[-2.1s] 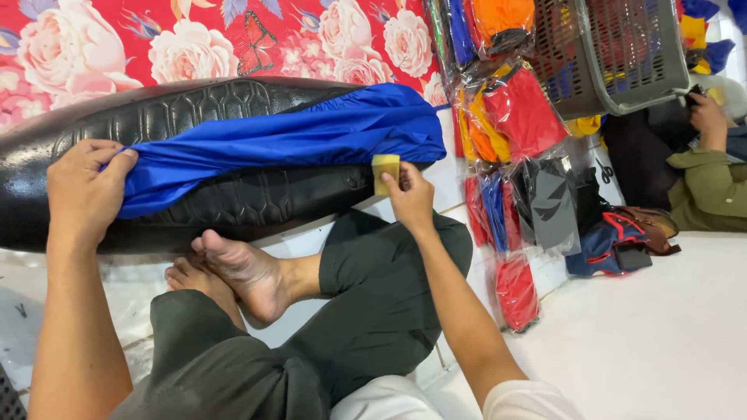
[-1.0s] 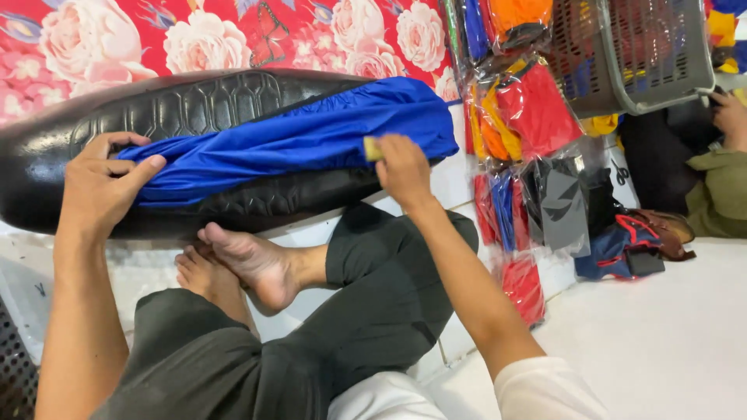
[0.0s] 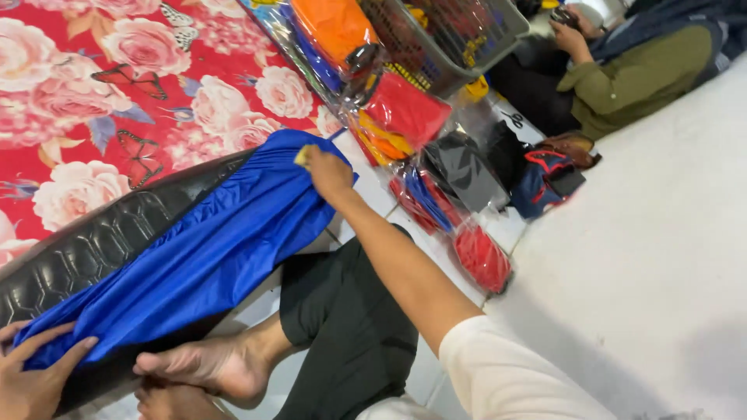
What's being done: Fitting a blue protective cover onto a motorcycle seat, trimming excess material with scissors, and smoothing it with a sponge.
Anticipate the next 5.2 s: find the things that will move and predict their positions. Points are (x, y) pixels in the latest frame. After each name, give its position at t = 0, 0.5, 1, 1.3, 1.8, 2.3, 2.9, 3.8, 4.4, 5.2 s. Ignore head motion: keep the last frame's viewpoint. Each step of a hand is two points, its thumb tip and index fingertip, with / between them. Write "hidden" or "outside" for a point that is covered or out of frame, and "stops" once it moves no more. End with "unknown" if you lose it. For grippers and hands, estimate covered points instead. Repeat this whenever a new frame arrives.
blue fabric seat cover: (204, 254) (224, 239) (221, 248) (250, 227) (220, 249) (233, 242) (212, 250) (208, 267) (220, 231) (224, 247)
yellow sponge: (305, 156) (599, 113) (482, 133) (152, 273) (296, 171) (70, 335) (272, 181) (280, 213) (228, 251) (92, 369)
left hand: (91, 349)/(71, 334) (106, 331)/(76, 301) (105, 335)/(77, 303) (89, 322)/(99, 327) (59, 340)/(70, 356) (79, 343)/(39, 331) (84, 346)/(46, 335) (121, 369)/(95, 349) (68, 333)/(79, 338) (67, 344)/(80, 338)
right hand: (305, 165)/(307, 160) (599, 120)/(651, 89) (482, 142)/(493, 118) (174, 276)/(164, 242) (301, 178)/(298, 165) (82, 340)/(78, 324) (266, 189)/(281, 176) (278, 214)/(295, 190) (232, 255)/(228, 233) (103, 367)/(92, 350)

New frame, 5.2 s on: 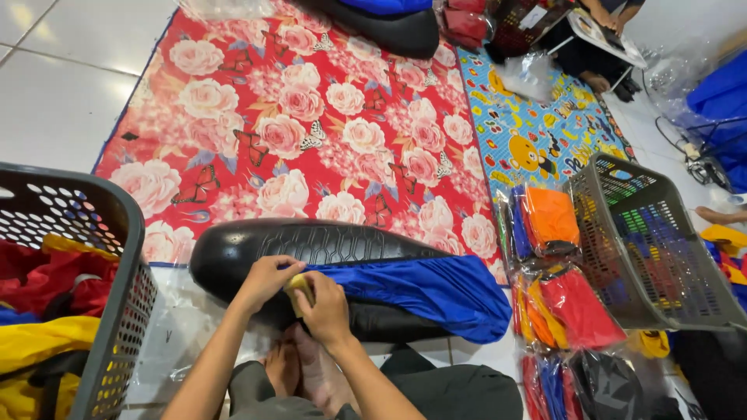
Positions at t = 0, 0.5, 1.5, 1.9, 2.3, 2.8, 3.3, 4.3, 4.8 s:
blue fabric seat cover: (409, 286) (389, 278) (371, 300) (383, 286) (370, 294) (368, 292) (374, 295) (378, 287) (377, 309)
yellow sponge: (299, 288) (470, 316) (249, 298) (338, 247) (375, 261) (453, 246) (490, 285) (485, 331) (467, 366)
left hand: (300, 265)/(299, 268) (287, 259)/(283, 249) (218, 253)/(249, 255) (244, 254)/(255, 250) (278, 278)/(267, 259) (274, 275)/(267, 264) (276, 267)/(269, 256) (273, 276)/(268, 263) (270, 283)/(267, 272)
right hand: (302, 292)/(309, 278) (473, 318)/(477, 308) (255, 291)/(263, 276) (333, 251)/(339, 244) (383, 259)/(386, 252) (453, 242)/(458, 238) (490, 279)/(493, 280) (498, 337)/(504, 341) (474, 350)/(485, 350)

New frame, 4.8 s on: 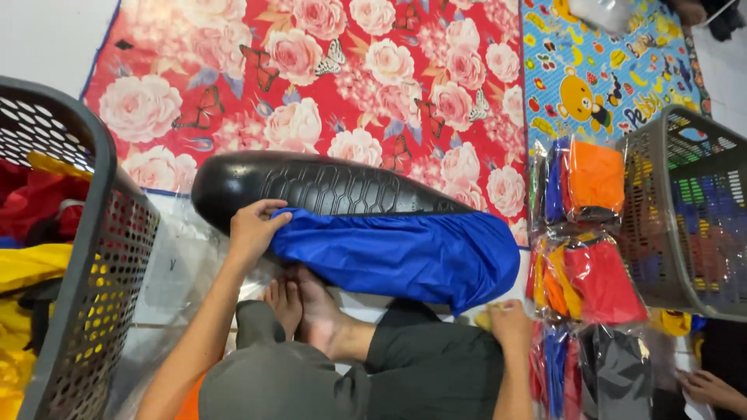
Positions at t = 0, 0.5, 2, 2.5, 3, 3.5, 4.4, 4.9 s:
blue fabric seat cover: (397, 254) (394, 253) (383, 246) (377, 238) (426, 251) (464, 260) (508, 259) (399, 196)
yellow sponge: (483, 318) (334, 316) (314, 242) (383, 249) (343, 351) stops
left hand: (286, 217)/(284, 204) (283, 220)/(280, 208) (256, 201)/(269, 198) (272, 209)/(274, 199) (343, 256)/(346, 244) (412, 300)/(428, 284) (451, 235)/(447, 226) (310, 231)/(315, 227)
right hand: (493, 305)/(505, 306) (350, 322)/(350, 306) (315, 234)/(324, 222) (382, 256)/(384, 249) (389, 312)/(381, 307) (479, 200)/(489, 207) (653, 258)/(651, 249) (493, 289)/(493, 286)

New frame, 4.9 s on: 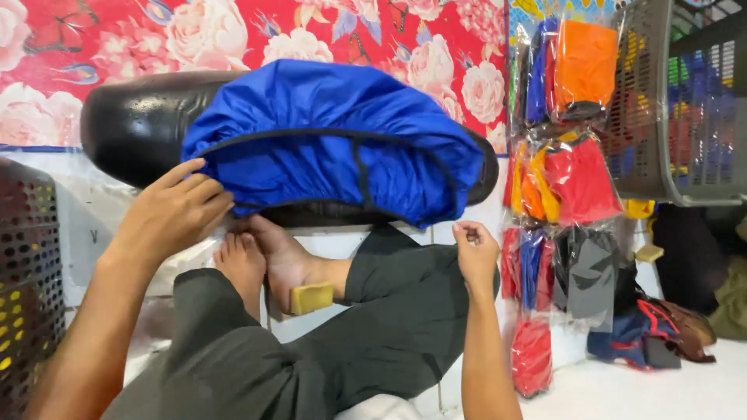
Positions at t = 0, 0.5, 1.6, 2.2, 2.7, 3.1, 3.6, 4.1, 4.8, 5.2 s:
blue fabric seat cover: (333, 138) (313, 144) (307, 162) (293, 160) (277, 157) (269, 156) (269, 157) (278, 166) (289, 177) (292, 178)
left hand: (222, 199)/(228, 193) (190, 174)/(190, 143) (176, 186)/(177, 179) (296, 188)/(304, 189) (299, 159)/(302, 169) (283, 160)/(295, 170) (282, 167)/(298, 174) (293, 186)/(299, 195) (325, 211)/(325, 215) (341, 230)/(337, 208)
right hand: (458, 227)/(459, 223) (429, 195)/(440, 182) (455, 183)/(464, 185) (346, 249)/(353, 233) (339, 198)/(340, 199) (350, 195)/(346, 186) (334, 189)/(322, 177) (384, 194)/(376, 184) (389, 208)/(394, 217) (386, 209)/(392, 215)

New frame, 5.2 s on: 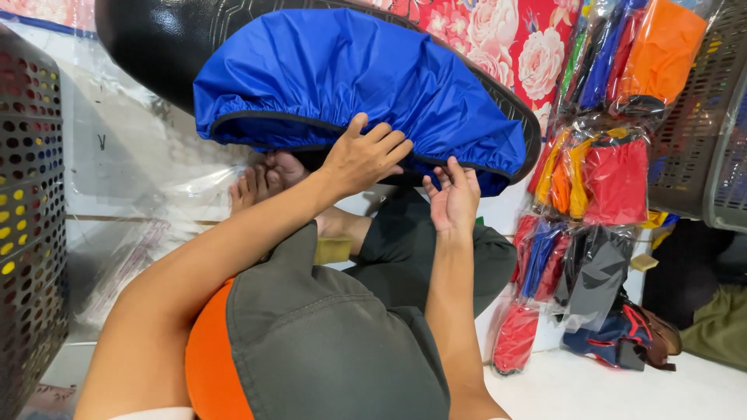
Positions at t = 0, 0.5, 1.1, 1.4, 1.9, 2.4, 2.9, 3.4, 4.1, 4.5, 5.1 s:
blue fabric seat cover: (364, 91) (369, 89) (358, 55) (353, 46) (348, 54) (343, 54) (350, 55) (363, 58) (377, 78) (381, 70) (387, 72)
left hand: (400, 166)/(409, 139) (405, 134)/(406, 137) (390, 97)/(396, 102) (387, 88)/(391, 94) (381, 87)/(389, 96) (374, 121)/(380, 104) (382, 106)/(377, 107) (374, 102)/(391, 95) (221, 90)/(188, 41) (242, 52)/(212, 24) (245, 74)/(249, 47)
right hand: (453, 157)/(456, 165) (448, 171)/(453, 171) (447, 141)/(445, 152) (451, 156)/(452, 161) (504, 175)/(507, 169) (486, 173)/(495, 168) (512, 163)/(522, 161) (515, 156)/(530, 155) (529, 155)/(541, 150) (526, 157)/(537, 151) (522, 162)/(533, 157)

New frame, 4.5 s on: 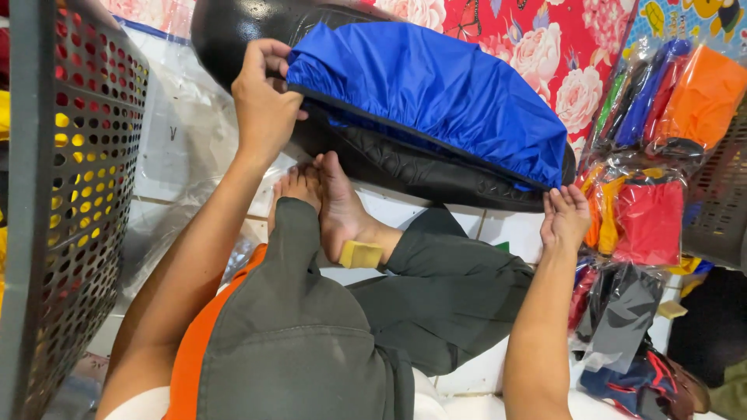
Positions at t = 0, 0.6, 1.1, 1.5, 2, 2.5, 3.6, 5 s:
blue fabric seat cover: (426, 99) (431, 101) (432, 103) (430, 105) (439, 94) (421, 103) (417, 81) (442, 101)
yellow sponge: (361, 254) (361, 254) (361, 254) (361, 254) (361, 254) (350, 259) (437, 107) (387, 77)
left hand: (305, 76)/(284, 50) (303, 94)/(313, 72) (306, 110)/(323, 107) (314, 103)/(311, 111) (340, 122)/(344, 117) (407, 149)/(423, 139) (403, 170)/(426, 135) (373, 153)/(384, 114)
right hand: (560, 193)/(571, 187) (554, 197)/(566, 193) (555, 198)/(568, 192) (553, 199)/(573, 198) (538, 204)/(556, 204) (358, 259)/(353, 242) (449, 92)/(439, 80) (394, 68)/(383, 62)

